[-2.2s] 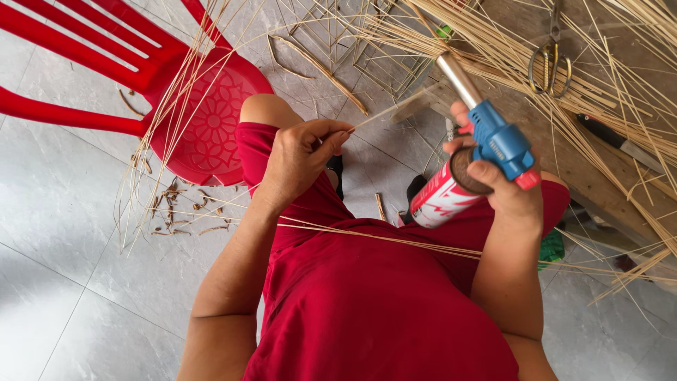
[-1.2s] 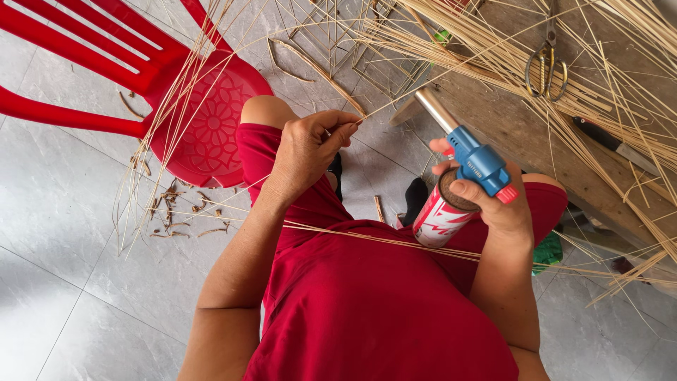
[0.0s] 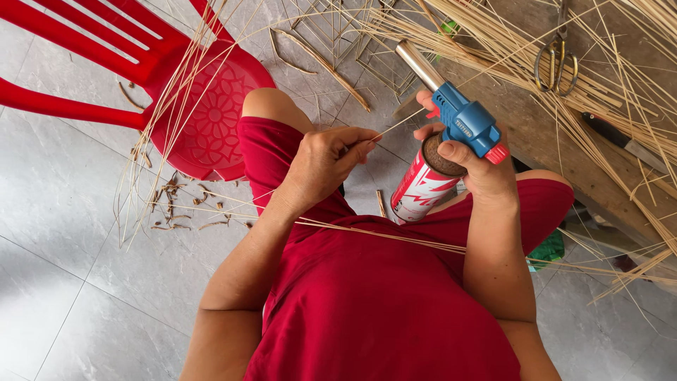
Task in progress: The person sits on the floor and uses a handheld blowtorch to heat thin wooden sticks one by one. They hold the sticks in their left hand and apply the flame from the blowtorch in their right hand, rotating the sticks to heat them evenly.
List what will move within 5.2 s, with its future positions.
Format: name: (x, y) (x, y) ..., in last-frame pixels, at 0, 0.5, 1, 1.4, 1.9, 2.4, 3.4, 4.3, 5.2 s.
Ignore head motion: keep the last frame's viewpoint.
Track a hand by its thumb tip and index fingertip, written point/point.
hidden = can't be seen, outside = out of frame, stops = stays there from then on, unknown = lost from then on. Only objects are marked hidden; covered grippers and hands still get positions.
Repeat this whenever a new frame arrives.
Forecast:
blue blowtorch with red and white gas canister: (450, 145) (474, 167) (488, 158) (484, 161) (451, 145) (464, 131) (462, 176) (487, 162) (481, 160)
thin pale wooden stick: (410, 116) (397, 93) (401, 88) (401, 88) (416, 107) (410, 110) (402, 86) (410, 89) (403, 95)
left hand: (369, 147)/(374, 133) (347, 124)/(351, 117) (349, 123)/(353, 115) (352, 120)/(356, 112) (391, 127)/(396, 114) (364, 140)/(369, 124) (356, 112)/(358, 104) (372, 116)/(371, 107) (362, 125)/(364, 116)
right hand: (447, 146)/(442, 99) (468, 174)/(463, 129) (479, 161)/(482, 119) (481, 161)/(483, 118) (444, 147)/(447, 100) (464, 129)/(464, 77) (452, 180)/(450, 140) (484, 162)/(484, 117) (475, 165)/(475, 117)

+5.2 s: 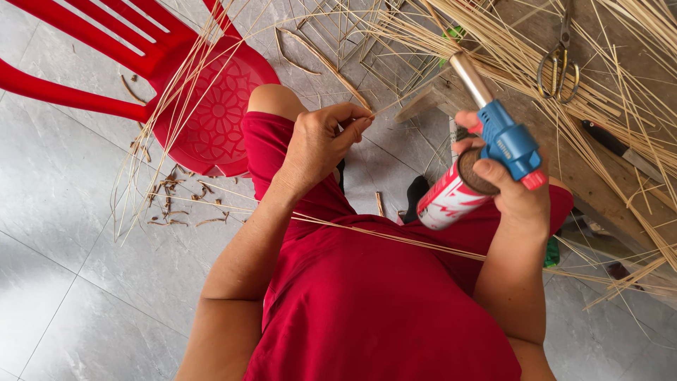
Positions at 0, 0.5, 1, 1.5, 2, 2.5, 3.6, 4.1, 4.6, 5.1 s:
blue blowtorch with red and white gas canister: (484, 161) (485, 166) (458, 183) (468, 163) (464, 134) (452, 177) (514, 101) (462, 126) (433, 147) (451, 160)
thin pale wooden stick: (408, 94) (409, 93) (407, 90) (413, 104) (411, 110) (400, 87) (345, 136) (315, 137) (299, 107) (125, 81)
left hand: (367, 123)/(368, 114) (369, 119)/(370, 111) (371, 116)/(372, 108) (382, 122)/(382, 118) (369, 138)/(377, 127) (362, 113)/(363, 112) (223, 178)/(231, 171) (238, 148)/(224, 113) (304, 119)/(313, 100) (122, 73)/(124, 64)
right hand: (479, 166)/(479, 118) (478, 166)/(476, 126) (447, 191)/(441, 152) (458, 171)/(453, 125) (458, 139)/(451, 93) (442, 185)/(435, 145) (521, 92)/(521, 50) (452, 122)/(449, 77) (428, 148)/(429, 88) (451, 154)/(452, 107)

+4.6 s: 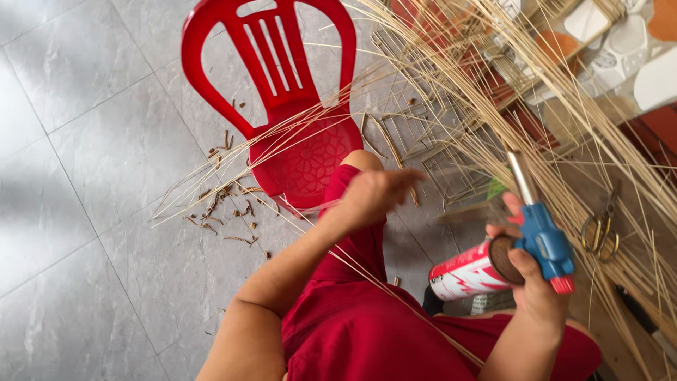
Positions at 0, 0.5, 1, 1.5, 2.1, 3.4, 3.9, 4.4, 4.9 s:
blue blowtorch with red and white gas canister: (515, 254) (524, 272) (558, 294) (653, 362) outside (584, 277) (553, 246) (550, 246) (603, 305)
thin pale wooden stick: (407, 178) (284, 107) hidden hidden hidden hidden hidden hidden hidden
thin pale wooden stick: hidden hidden hidden hidden (501, 355) (491, 223) (472, 232) (506, 220) (478, 196)
left hand: (408, 188)/(421, 177) (287, 102)/(291, 96) (299, 114)/(300, 109) (326, 112)/(327, 97) (491, 344)/(495, 337) (416, 223)/(422, 221) (351, 227)/(355, 227) (429, 214)/(439, 210) (414, 198)/(422, 197)
right hand: (515, 253)/(524, 208) (530, 266)/(535, 230) (566, 293)/(579, 254) (674, 372)/outside outside (586, 280)/(592, 236) (545, 236)/(564, 210) (535, 231)/(566, 206) (594, 296)/(623, 271)

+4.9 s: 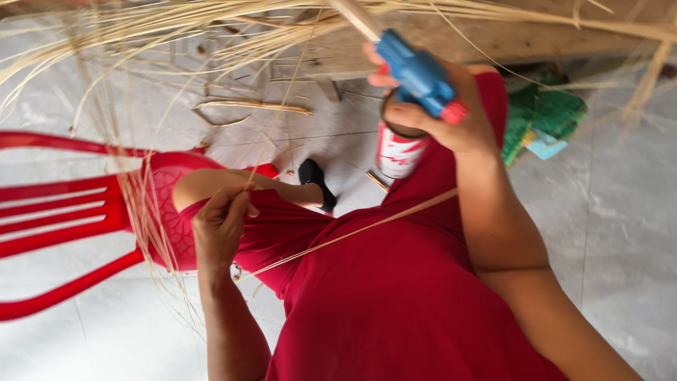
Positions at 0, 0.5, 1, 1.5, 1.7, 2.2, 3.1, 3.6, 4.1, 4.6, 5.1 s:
blue blowtorch with red and white gas canister: (409, 106) (391, 138) (407, 90) (427, 59) (405, 94) (384, 106) (361, 138) (355, 154) (354, 154) (358, 152) (369, 118)
thin pale wooden stick: (277, 122) (262, 122) (273, 117) (280, 110) (274, 108) (266, 110) (251, 130) stops
left hand: (244, 193)/(249, 183) (236, 193)/(242, 184) (237, 201)/(243, 192) (237, 204)/(243, 195) (236, 197)/(241, 187) (236, 186)/(242, 177) (239, 173)/(243, 162) (241, 168)/(244, 162) (239, 169)/(245, 161) (236, 173)/(243, 166) (234, 177)/(241, 170)
right hand: (394, 112)/(389, 59) (378, 146)/(362, 107) (397, 88)/(388, 44) (416, 53)/(413, 4) (392, 96)/(382, 51) (376, 115)/(362, 70) (354, 156)/(336, 111) (347, 171)/(327, 131) (347, 171)/(327, 128) (351, 167)/(331, 122) (362, 127)/(348, 80)

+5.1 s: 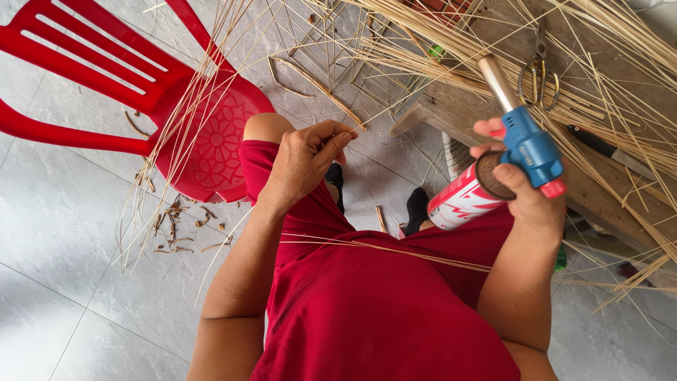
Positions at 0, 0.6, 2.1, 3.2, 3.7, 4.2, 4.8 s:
blue blowtorch with red and white gas canister: (502, 166) (498, 165) (456, 177) (474, 170) (449, 191) (488, 163) (460, 167)
thin pale wooden stick: (386, 110) (392, 114) (362, 113) (373, 108) (373, 109) (366, 97) (367, 108)
left hand: (348, 136)/(353, 134) (362, 138)/(365, 133) (341, 133)/(344, 126) (348, 132)/(350, 127) (349, 127)/(352, 120) (346, 125)/(351, 116) (350, 130)/(355, 124)
right hand: (498, 169)/(502, 126) (496, 168)/(496, 121) (443, 186)/(441, 143) (469, 177)/(466, 133) (442, 202)/(431, 160) (485, 165)/(484, 122) (449, 174)/(448, 132)

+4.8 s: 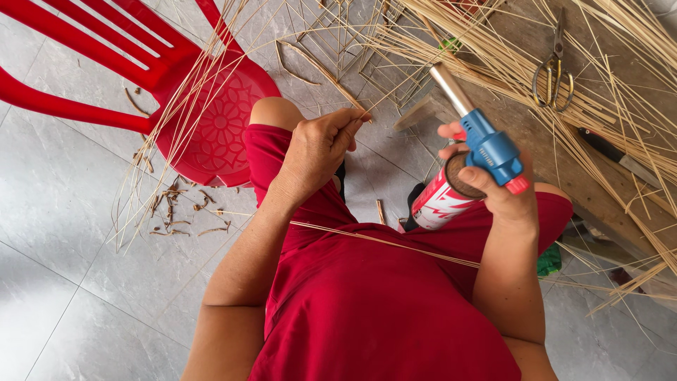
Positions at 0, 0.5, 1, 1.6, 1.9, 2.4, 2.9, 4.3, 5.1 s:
blue blowtorch with red and white gas canister: (472, 167) (485, 154) (491, 140) (452, 189) (457, 186) (484, 170) (462, 182) (496, 169) (492, 171)
thin pale wooden stick: (381, 101) (400, 110) (396, 139) (382, 108) (381, 108) (382, 109) (377, 105) (394, 118) (395, 117)
left hand: (362, 122)/(366, 116) (381, 129)/(387, 123) (347, 161)/(353, 154) (351, 129)/(354, 121) (353, 127)/(355, 121) (350, 132)/(353, 123) (352, 123)/(354, 119) (369, 138)/(374, 128) (370, 138)/(376, 129)
right hand: (461, 173)/(461, 130) (481, 160)/(480, 107) (492, 139)/(486, 95) (442, 198)/(437, 154) (445, 194)/(442, 152) (476, 173)/(477, 132) (453, 191)/(448, 150) (511, 182)/(484, 131) (487, 191)/(481, 135)

